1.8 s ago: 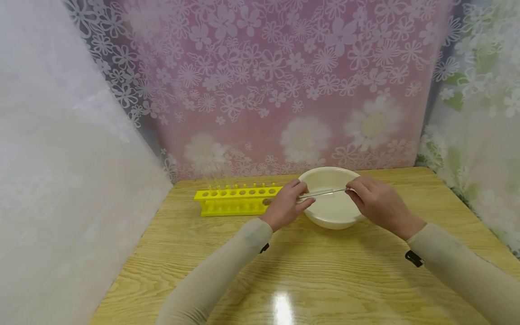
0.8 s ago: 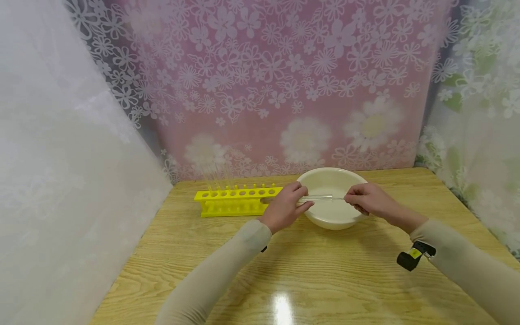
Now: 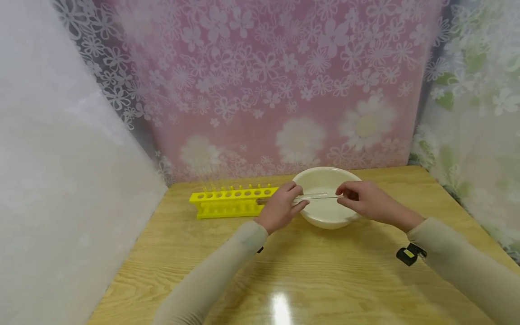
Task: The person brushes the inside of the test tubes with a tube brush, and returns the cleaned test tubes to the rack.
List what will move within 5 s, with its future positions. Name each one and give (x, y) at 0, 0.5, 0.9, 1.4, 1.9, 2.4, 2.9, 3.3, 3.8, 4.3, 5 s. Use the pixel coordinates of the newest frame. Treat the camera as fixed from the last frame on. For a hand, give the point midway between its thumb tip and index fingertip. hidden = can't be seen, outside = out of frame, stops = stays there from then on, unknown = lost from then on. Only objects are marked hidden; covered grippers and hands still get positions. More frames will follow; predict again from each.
clear glass test tube: (293, 198) (292, 198) (294, 198) (295, 198) (295, 197) (294, 196) (297, 196) (297, 197) (280, 199) (280, 197) (259, 198)
wire tube brush with brown bristles: (311, 198) (309, 198) (311, 197) (312, 197) (312, 198) (312, 196) (315, 196) (317, 196) (330, 195) (337, 191) (366, 185)
left hand: (311, 201) (311, 200) (311, 200) (312, 199) (312, 199) (311, 198) (311, 199) (311, 199) (302, 200) (301, 199) (289, 198)
right hand: (342, 200) (340, 201) (341, 199) (343, 199) (342, 198) (343, 197) (346, 196) (348, 197) (363, 194) (375, 190) (411, 179)

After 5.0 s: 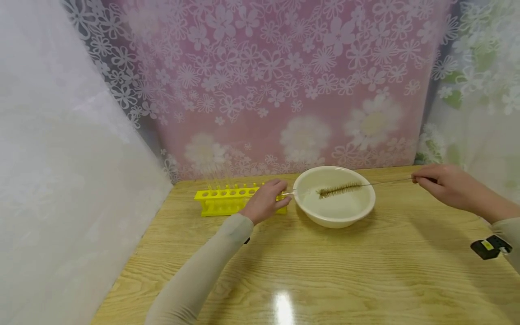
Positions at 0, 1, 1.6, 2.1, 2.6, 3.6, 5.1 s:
clear glass test tube: (263, 197) (285, 197) (286, 197) (293, 197) (297, 198) (283, 195) (280, 192)
wire tube brush with brown bristles: (371, 184) (360, 188) (328, 193) (311, 196) (316, 196) (343, 189) (337, 187)
left hand: (293, 197) (303, 198) (306, 199) (308, 199) (312, 199) (304, 197) (300, 195)
right hand: (416, 179) (401, 184) (361, 190) (339, 196) (347, 195) (380, 184) (373, 183)

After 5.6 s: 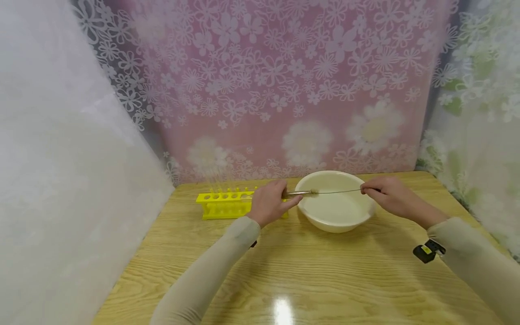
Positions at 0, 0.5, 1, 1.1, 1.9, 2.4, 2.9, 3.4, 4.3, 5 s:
wire tube brush with brown bristles: (330, 192) (309, 196) (304, 198) (305, 197) (343, 192) (368, 184) (380, 186) (384, 188) (385, 190) (382, 192)
right hand: (365, 190) (341, 196) (335, 198) (337, 198) (381, 188) (410, 181) (422, 182) (428, 183) (427, 185) (423, 186)

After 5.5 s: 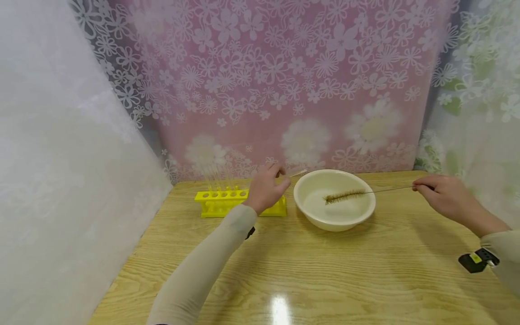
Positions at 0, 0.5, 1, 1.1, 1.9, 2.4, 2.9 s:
clear glass test tube: (275, 181) (253, 167) (234, 164) (233, 165) (231, 177) (230, 182) hidden
left hand: (293, 177) (267, 161) (250, 161) (248, 162) (245, 173) (247, 178) unknown

